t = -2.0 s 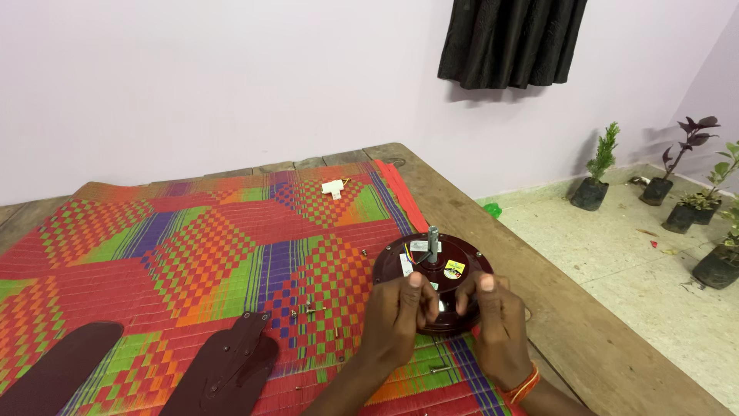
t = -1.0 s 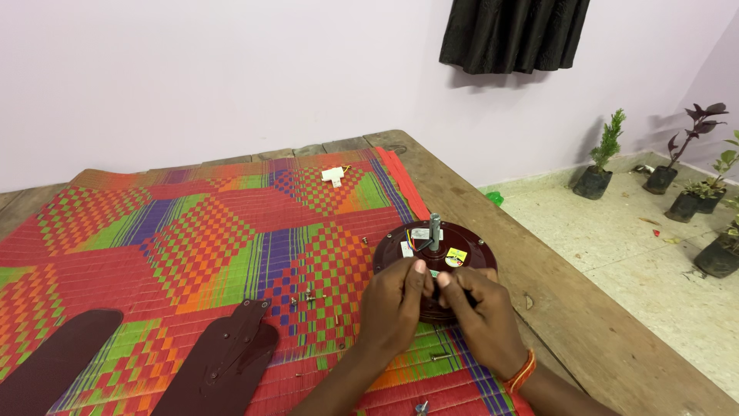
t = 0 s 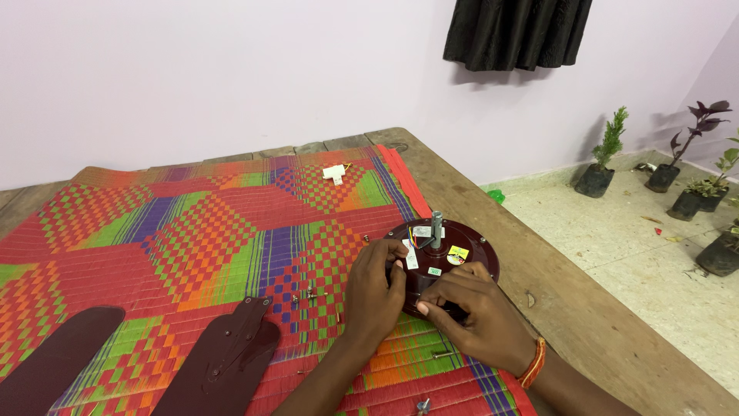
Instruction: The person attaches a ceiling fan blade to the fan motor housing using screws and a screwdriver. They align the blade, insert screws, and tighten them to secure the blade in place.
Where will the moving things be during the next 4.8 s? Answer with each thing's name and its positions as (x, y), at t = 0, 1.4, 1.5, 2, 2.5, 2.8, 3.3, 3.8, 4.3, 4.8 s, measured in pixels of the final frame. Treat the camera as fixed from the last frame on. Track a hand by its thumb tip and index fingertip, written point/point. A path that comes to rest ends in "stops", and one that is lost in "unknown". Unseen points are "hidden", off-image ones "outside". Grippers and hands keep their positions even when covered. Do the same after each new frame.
small blue-handled screwdriver: (424, 407) (421, 410) (419, 409) (417, 408) (446, 304) (488, 249) (471, 250) (466, 260) (461, 279) (462, 282)
left hand: (398, 263)/(399, 253) (398, 264)/(399, 252) (398, 264)/(401, 252) (397, 264)/(400, 253) (399, 265)/(400, 252) (407, 266)/(397, 232) (409, 265)/(395, 245) stops
right hand: (421, 310)/(429, 307) outside/(437, 395) (433, 415)/(435, 397) outside/(422, 403) (453, 305)/(447, 297) (495, 240)/(490, 233) (474, 251)/(473, 235) (465, 264)/(464, 241) (463, 281)/(462, 264) (462, 286)/(461, 270)

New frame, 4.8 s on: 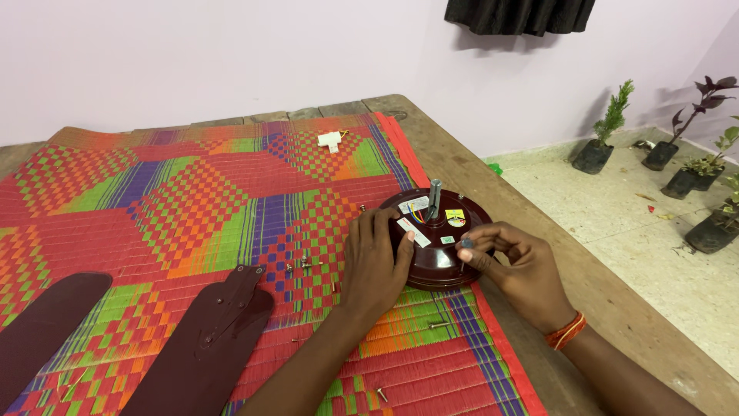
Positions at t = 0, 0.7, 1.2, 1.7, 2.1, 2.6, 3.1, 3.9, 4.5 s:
small blue-handled screwdriver: (465, 253) (479, 239) (472, 252) (478, 245) (463, 261) (474, 246) (452, 261) (448, 268) (466, 258)
left hand: (410, 234)/(392, 213) (379, 218)/(379, 203) (445, 271)/(453, 248) (428, 266)/(452, 245) (417, 258)/(429, 248) (432, 265)/(432, 246) (436, 271)/(440, 247) (450, 280)/(442, 262) (442, 263)/(443, 252)
right hand: (465, 257)/(464, 241) (483, 239)/(477, 219) (473, 255)/(470, 237) (477, 255)/(484, 238) (462, 269)/(467, 253) (476, 249)/(475, 228) (454, 268)/(450, 244) (440, 281)/(451, 247) (468, 265)/(462, 234)

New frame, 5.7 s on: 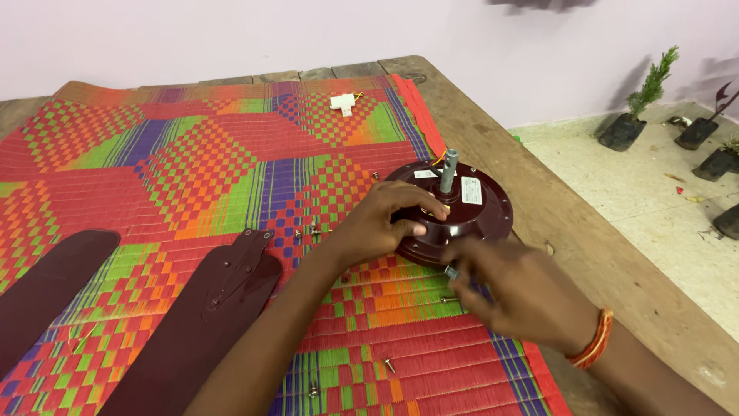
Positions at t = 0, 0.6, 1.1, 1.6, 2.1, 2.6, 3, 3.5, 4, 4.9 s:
small blue-handled screwdriver: (453, 274) hidden hidden (463, 297) stops
maroon fan blade with bracket: (191, 335) (191, 335) (191, 335) (191, 335) (92, 390) (94, 385) (154, 386) (263, 377) (334, 367) (243, 321)
left hand: (425, 232)/(443, 214) (444, 254)/(464, 190) (383, 317)/(368, 240) (295, 314)/(271, 247) (272, 300)/(252, 241) (292, 299)/(275, 244) (325, 280)/(317, 239) (421, 354)/(402, 255) (428, 370)/(428, 259) (358, 308)/(377, 216)
right hand: (458, 288)/(450, 260) (446, 267)/(468, 198) (387, 317)/(405, 229) (301, 339)/(309, 257) (264, 334)/(272, 271) (281, 329)/(283, 263) (333, 274)/(338, 245) (424, 284)/(411, 268) (499, 274)/(486, 258) (494, 212)/(491, 183)

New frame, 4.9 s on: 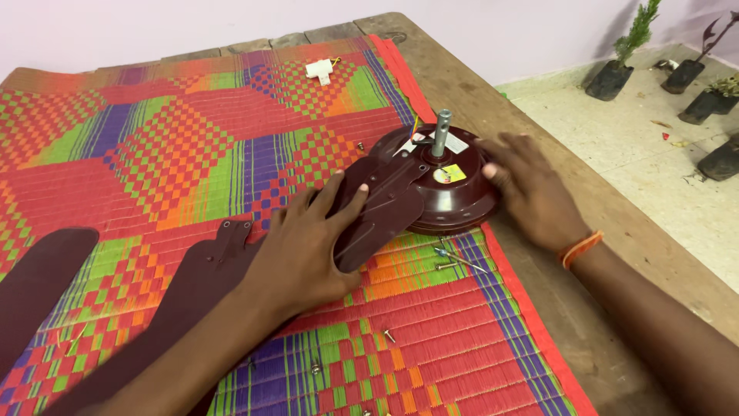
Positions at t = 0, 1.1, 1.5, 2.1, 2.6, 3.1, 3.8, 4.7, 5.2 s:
maroon fan blade with bracket: (225, 303) (193, 290) (176, 254) (179, 278) (170, 307) (167, 307) (168, 305) (177, 305) (177, 305)
left hand: (355, 279)/(365, 184) (331, 278)/(356, 190) (339, 255)/(360, 160) (305, 279)/(333, 190) (304, 297)/(331, 207) (327, 284)/(340, 210) (327, 281)/(339, 209) (351, 368)/(382, 285) (356, 334)/(378, 272)
right hand: (487, 170)/(482, 140) (453, 193)/(451, 138) (452, 193)/(449, 139) (452, 192)/(449, 139) (450, 194)/(448, 138) (446, 198)/(448, 142) (441, 230)/(438, 185) (387, 404)/(370, 389) (398, 407)/(376, 401)

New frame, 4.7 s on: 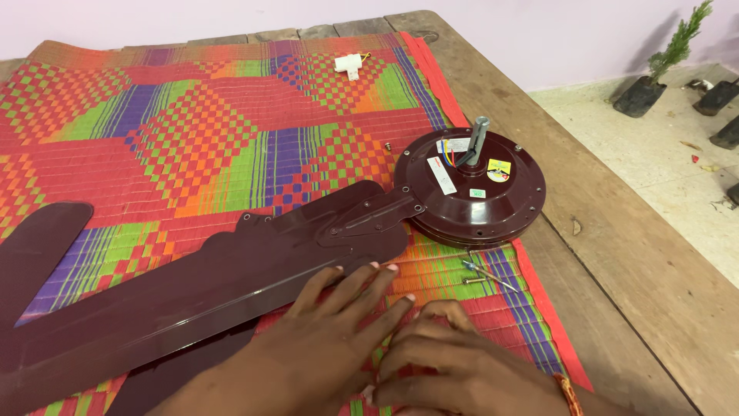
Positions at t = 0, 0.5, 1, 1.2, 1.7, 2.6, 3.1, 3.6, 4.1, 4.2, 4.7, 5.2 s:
small blue-handled screwdriver: (488, 275) (488, 275) (488, 275) (488, 275) (488, 275) (488, 275) (488, 275) (488, 275) (488, 275) (488, 275) (467, 258) (422, 181)
maroon fan blade with bracket: (196, 298) (196, 298) (196, 298) (196, 298) (200, 284) (193, 283) stops
short silver screw: hidden hidden hidden (437, 258) (436, 187) (419, 201) (412, 208) stops
left hand: (364, 380)/(405, 297) (374, 346)/(403, 283) (383, 323)/(401, 255) (386, 317)/(401, 255) (409, 228)/(400, 161) (411, 224)/(400, 181) stops
right hand: outside/(388, 409) outside (426, 327)/(416, 315) (445, 275)/(445, 259) (440, 195)/(440, 180) (426, 203)/(424, 194) (438, 215)/(417, 206) (430, 212)/(418, 202) (437, 217)/(439, 194) (465, 227)/(472, 213) (476, 272)/(475, 257) (428, 187)/(419, 169)

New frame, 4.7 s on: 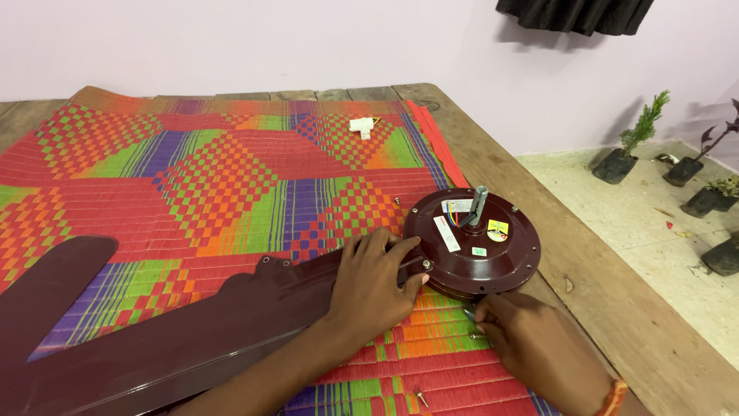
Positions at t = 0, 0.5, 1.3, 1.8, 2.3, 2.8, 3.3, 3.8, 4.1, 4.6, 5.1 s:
small blue-handled screwdriver: (472, 314) (431, 240) (427, 242) stops
left hand: (423, 282)/(414, 242) (423, 281)/(413, 241) (421, 281)/(410, 241) (424, 280)/(413, 239) (432, 245)/(423, 233) (428, 240)/(436, 227) (428, 238)/(442, 223) (425, 247)/(435, 217) (425, 246)/(434, 222) (421, 246)/(435, 223) (411, 255)/(435, 223)
right hand: (482, 329)/(481, 314) (440, 247)/(431, 230) (432, 246)/(424, 225) (425, 252)/(433, 231) (428, 248)/(439, 242) (433, 256)/(434, 244) (432, 252)/(431, 239) (428, 253)/(432, 240) stops

